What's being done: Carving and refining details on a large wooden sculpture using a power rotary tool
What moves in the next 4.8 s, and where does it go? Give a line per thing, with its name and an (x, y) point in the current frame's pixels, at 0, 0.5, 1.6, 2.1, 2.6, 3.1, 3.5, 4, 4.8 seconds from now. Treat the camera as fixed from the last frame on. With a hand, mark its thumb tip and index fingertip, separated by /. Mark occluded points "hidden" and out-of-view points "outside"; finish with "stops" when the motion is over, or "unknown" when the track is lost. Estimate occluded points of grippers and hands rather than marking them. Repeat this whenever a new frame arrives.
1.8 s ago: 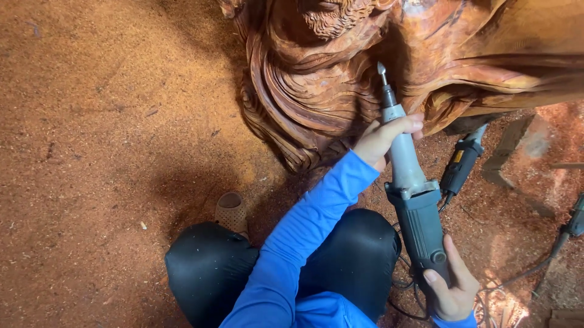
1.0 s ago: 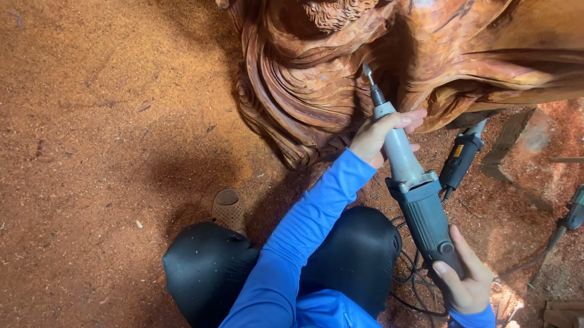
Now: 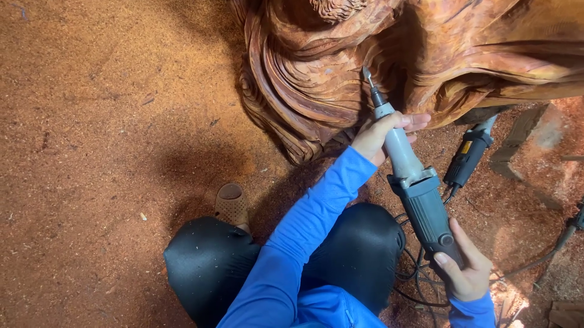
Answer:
gray and teal rotary die grinder with carving burr: (414, 180) (409, 181) (404, 177) (408, 177) (409, 180) (453, 171) (451, 164) (452, 165) (451, 170)
left hand: (401, 121)/(419, 116) (396, 125)/(413, 120) (390, 126)/(405, 120) (395, 121)/(404, 117) (397, 127)/(412, 118) (403, 113)/(427, 121) (402, 106)/(420, 122) (406, 107)/(423, 122) (411, 108)/(440, 95)
right hand: (437, 259)/(454, 223) (434, 256)/(450, 219) (426, 246)/(442, 213) (429, 246)/(444, 212) (430, 246)/(446, 214) (527, 268)/(534, 209) (524, 262)/(533, 205) (523, 265)/(536, 209) (513, 277)/(530, 217)

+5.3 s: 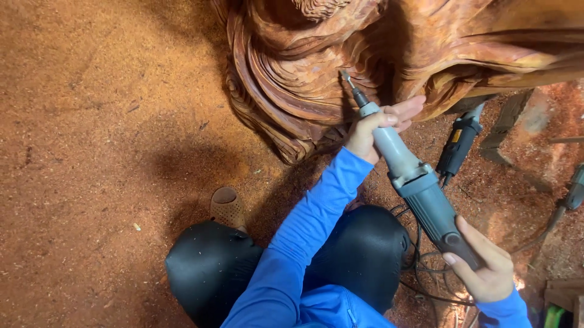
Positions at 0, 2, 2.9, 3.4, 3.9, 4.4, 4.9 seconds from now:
gray and teal rotary die grinder with carving burr: (413, 179) (436, 192) (356, 185) stops
left hand: (390, 121)/(418, 102) (427, 103)/(428, 103) (391, 130)/(373, 124) (390, 125)/(378, 121) (388, 124)/(377, 121) (384, 126)/(371, 120) (382, 127)/(372, 112)
right hand: (447, 261)/(462, 220) (460, 322)/(470, 241) (345, 269)/(367, 203) (344, 261)/(373, 200) (342, 261)/(371, 199) (341, 258)/(373, 201) (345, 265)/(370, 201)

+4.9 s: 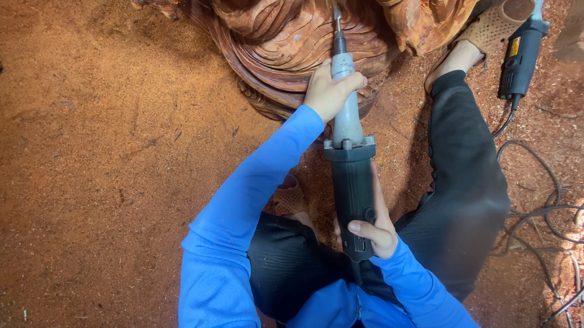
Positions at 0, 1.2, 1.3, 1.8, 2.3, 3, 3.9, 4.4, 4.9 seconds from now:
gray and teal rotary die grinder with carving burr: (349, 148) (347, 147) (347, 146) (349, 145) (349, 154) (344, 147) (341, 147) (396, 141) (391, 143)
left hand: (362, 80)/(354, 67) (359, 79)/(350, 72) (359, 80)/(349, 70) (360, 81)/(346, 65) (364, 87)/(352, 70) (359, 81)/(353, 75) (358, 82)/(352, 76) (399, 69)/(394, 57) (401, 67)/(398, 48)
right hand: (354, 231)/(373, 160) (351, 232)/(370, 160) (352, 232)/(369, 159) (355, 234)/(370, 158) (349, 241)/(370, 167) (342, 237)/(365, 162) (338, 237)/(362, 164) (390, 208)/(422, 147) (377, 207)/(417, 153)

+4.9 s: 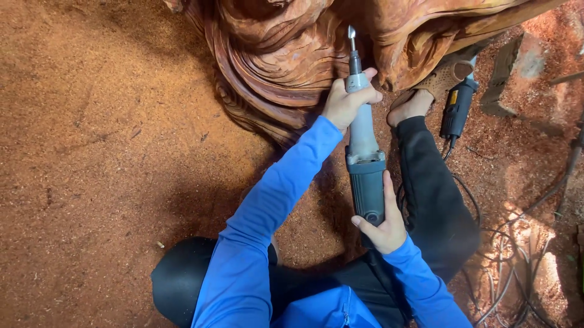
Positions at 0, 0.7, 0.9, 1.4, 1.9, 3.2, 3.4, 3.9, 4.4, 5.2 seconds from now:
gray and teal rotary die grinder with carving burr: (366, 160) (363, 158) (364, 157) (363, 157) (362, 156) (336, 171) (333, 165) (332, 160) (334, 160) (378, 170)
left hand: (382, 94)/(378, 78) (370, 96)/(377, 81) (369, 96)/(379, 79) (368, 97)/(379, 86) (365, 99)/(379, 73) (356, 104)/(350, 101) (357, 97)/(351, 96) (354, 92)/(351, 93) (353, 95)/(351, 72) (391, 103)/(386, 86)
right hand: (348, 219)/(388, 171) (354, 218)/(384, 169) (357, 219)/(385, 169) (357, 219)/(384, 170) (359, 220)/(385, 170) (322, 243)/(354, 185) (320, 238)/(352, 180) (321, 236)/(353, 176) (325, 238)/(354, 176) (364, 229)/(401, 179)

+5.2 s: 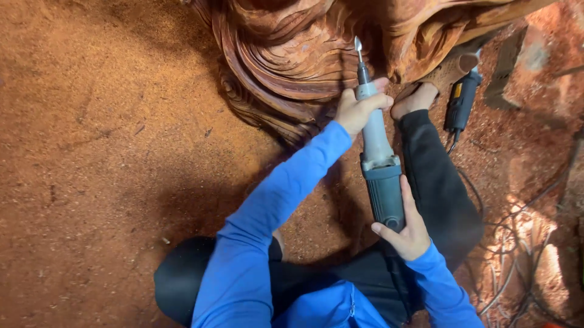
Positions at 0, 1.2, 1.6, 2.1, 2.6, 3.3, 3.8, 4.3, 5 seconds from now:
gray and teal rotary die grinder with carving burr: (381, 167) (375, 155) (376, 156) (377, 156) (381, 161) (383, 173) (372, 161) stops
left hand: (394, 99)/(386, 82) (373, 91)/(380, 85) (372, 92)/(393, 76) (373, 94)/(397, 74) (376, 92)/(392, 73) (386, 105)/(394, 100) (380, 85)/(389, 67) (378, 83)/(390, 67) (373, 86)/(391, 70)
right hand: (368, 225)/(404, 175) (375, 224)/(401, 169) (376, 225)/(402, 169) (377, 225)/(403, 168) (383, 232)/(410, 173) (396, 189)/(397, 129) (370, 173)/(382, 124) (370, 171)/(381, 122) (368, 172)/(377, 123)

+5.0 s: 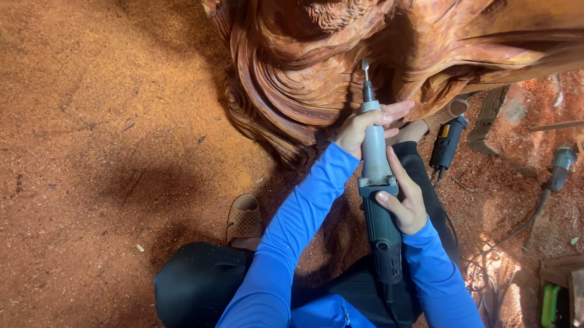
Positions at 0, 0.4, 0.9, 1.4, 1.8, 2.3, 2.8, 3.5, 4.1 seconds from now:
gray and teal rotary die grinder with carving burr: (378, 185) (381, 185) (386, 184) (390, 185) (392, 184) stops
left hand: (390, 117)/(408, 104) (388, 116)/(397, 114) (392, 116)/(384, 123) (396, 118)/(387, 125) (397, 118)/(388, 125) (397, 119)/(390, 126) (398, 121)/(390, 129) (398, 120)/(394, 125) (399, 120)/(406, 120)
right hand: (374, 198)/(388, 152) (375, 199)/(386, 152) (380, 196)/(393, 149) (385, 197)/(398, 151) (386, 197)/(397, 151) (388, 199)/(399, 151) stops

